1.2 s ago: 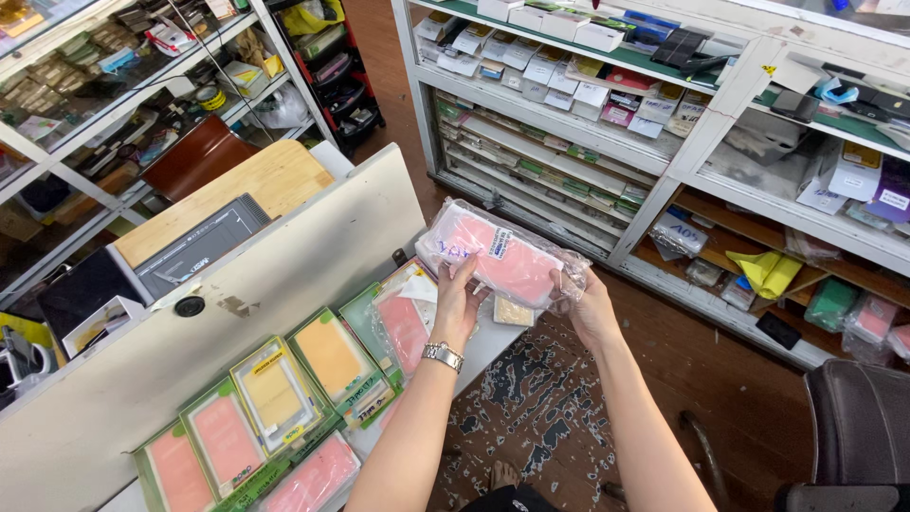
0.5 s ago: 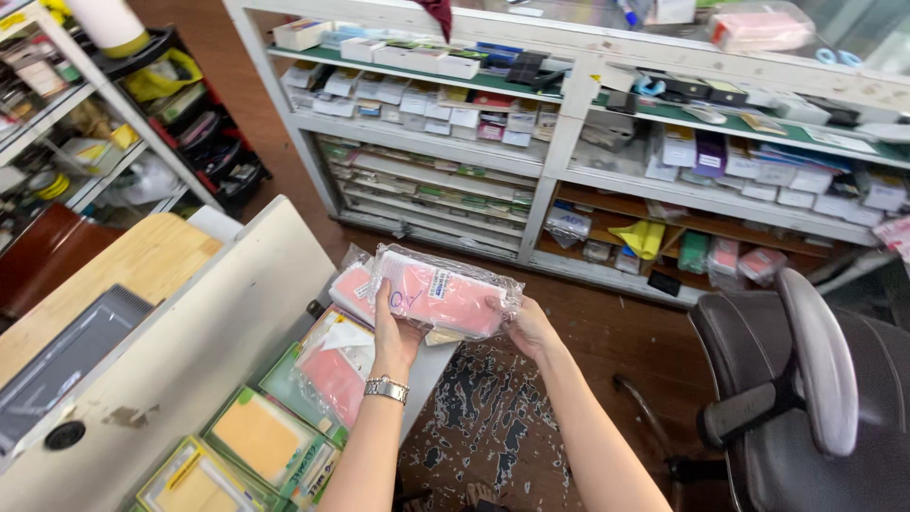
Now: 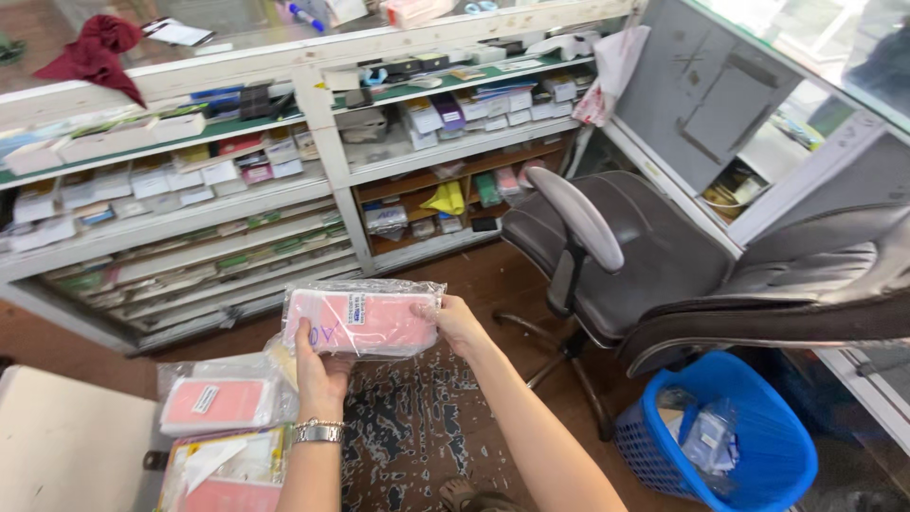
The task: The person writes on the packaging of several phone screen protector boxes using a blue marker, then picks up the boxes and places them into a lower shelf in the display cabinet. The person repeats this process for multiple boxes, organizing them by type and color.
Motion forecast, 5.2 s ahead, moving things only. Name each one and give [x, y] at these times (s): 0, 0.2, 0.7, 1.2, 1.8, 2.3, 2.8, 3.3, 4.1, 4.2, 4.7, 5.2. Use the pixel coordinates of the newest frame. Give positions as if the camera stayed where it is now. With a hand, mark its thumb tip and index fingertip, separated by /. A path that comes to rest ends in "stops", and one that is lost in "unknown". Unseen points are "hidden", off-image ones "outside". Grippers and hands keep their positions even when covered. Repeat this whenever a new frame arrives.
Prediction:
stack of pink screen protectors: [363, 323] [394, 314] [394, 316] [304, 351] [288, 368] [298, 317] [206, 394] [194, 440] outside outside outside outside
clear plastic bag with label: [364, 319] [394, 310] [394, 313] [301, 348] [214, 397] [189, 405] [159, 407] stops
left hand: [304, 319]/[324, 313] [333, 309]/[349, 303] [330, 319]/[348, 307] [222, 378]/[247, 364] [167, 423]/[174, 416] [152, 399]/[123, 440] [108, 414]/[150, 373] [111, 464]/[138, 421] outside outside outside outside
right hand: [415, 306]/[412, 299] [447, 306]/[440, 299] [442, 309]/[437, 305] [346, 331]/[343, 328] [317, 351]/[321, 346] [327, 302]/[328, 292] [257, 345]/[230, 361] [230, 411]/[223, 405] outside outside outside outside

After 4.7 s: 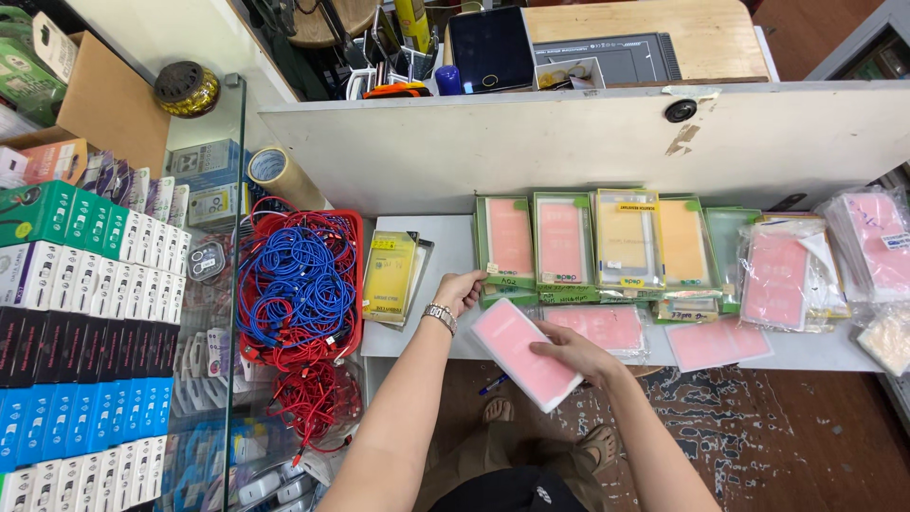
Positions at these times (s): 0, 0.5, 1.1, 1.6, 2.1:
stack of pink screen protectors: [525, 353] [512, 329] [511, 302] [493, 289] hidden
green box with pink insert: [508, 239] [498, 229] [496, 225] [498, 228] [485, 240]
left hand: [486, 274]/[478, 284] [472, 260]/[467, 268] [470, 256]/[461, 263] [475, 256]/[466, 264] [465, 273]/[453, 285]
right hand: [530, 347]/[525, 324] [518, 323]/[515, 298] [519, 292]/[524, 272] [509, 307]/[523, 289] [563, 270]/[567, 261]

